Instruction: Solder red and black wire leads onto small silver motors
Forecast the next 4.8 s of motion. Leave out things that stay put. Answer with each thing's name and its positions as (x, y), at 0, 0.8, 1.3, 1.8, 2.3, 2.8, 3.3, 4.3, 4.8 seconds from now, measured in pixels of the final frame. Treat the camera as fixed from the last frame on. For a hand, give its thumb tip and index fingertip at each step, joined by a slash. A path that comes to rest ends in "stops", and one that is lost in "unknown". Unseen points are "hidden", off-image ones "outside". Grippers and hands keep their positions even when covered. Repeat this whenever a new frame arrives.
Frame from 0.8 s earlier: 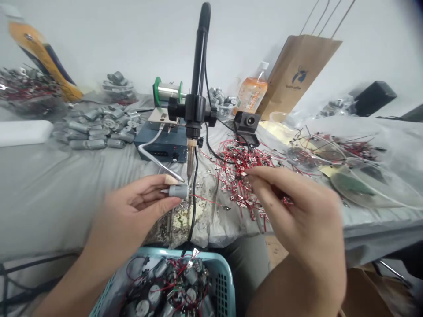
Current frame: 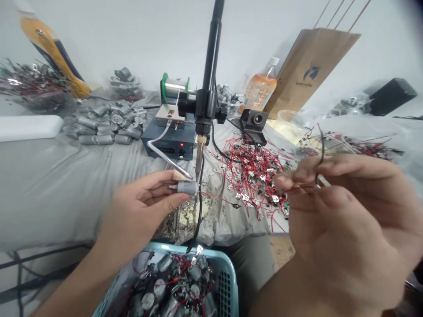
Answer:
small silver motor with red lead: (188, 188) (185, 178) (184, 178) (185, 178) (183, 181) (182, 182) stops
black wire lead: (320, 161) (224, 168) (223, 168) (220, 172) (216, 174) stops
left hand: (190, 195)/(183, 182) (189, 185)/(184, 171) (189, 186)/(182, 169) (188, 186)/(183, 168) (188, 186)/(181, 169) (187, 188)/(179, 170) (187, 189)/(181, 171) (185, 192)/(176, 172) (186, 192)/(179, 175)
right hand: (322, 176)/(327, 172) (229, 172)/(225, 175) (229, 171)/(224, 174) (228, 175)/(222, 178) (225, 176)/(219, 180) (224, 178)/(218, 180) (223, 179)/(218, 184) (226, 177)/(219, 182) (226, 176)/(220, 182)

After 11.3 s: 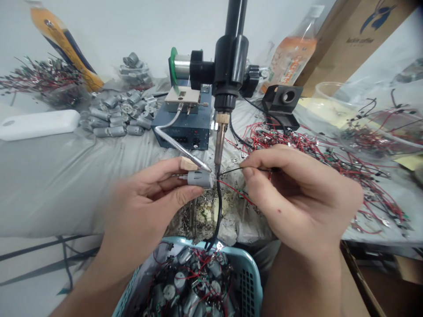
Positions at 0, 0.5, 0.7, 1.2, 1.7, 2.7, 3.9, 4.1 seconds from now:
left hand: (205, 187)/(195, 169) (206, 186)/(196, 167) (202, 187)/(194, 167) (206, 186)/(197, 168) (205, 188)/(196, 168) (206, 186)/(198, 168) (206, 180)/(199, 162) (208, 180)/(200, 161)

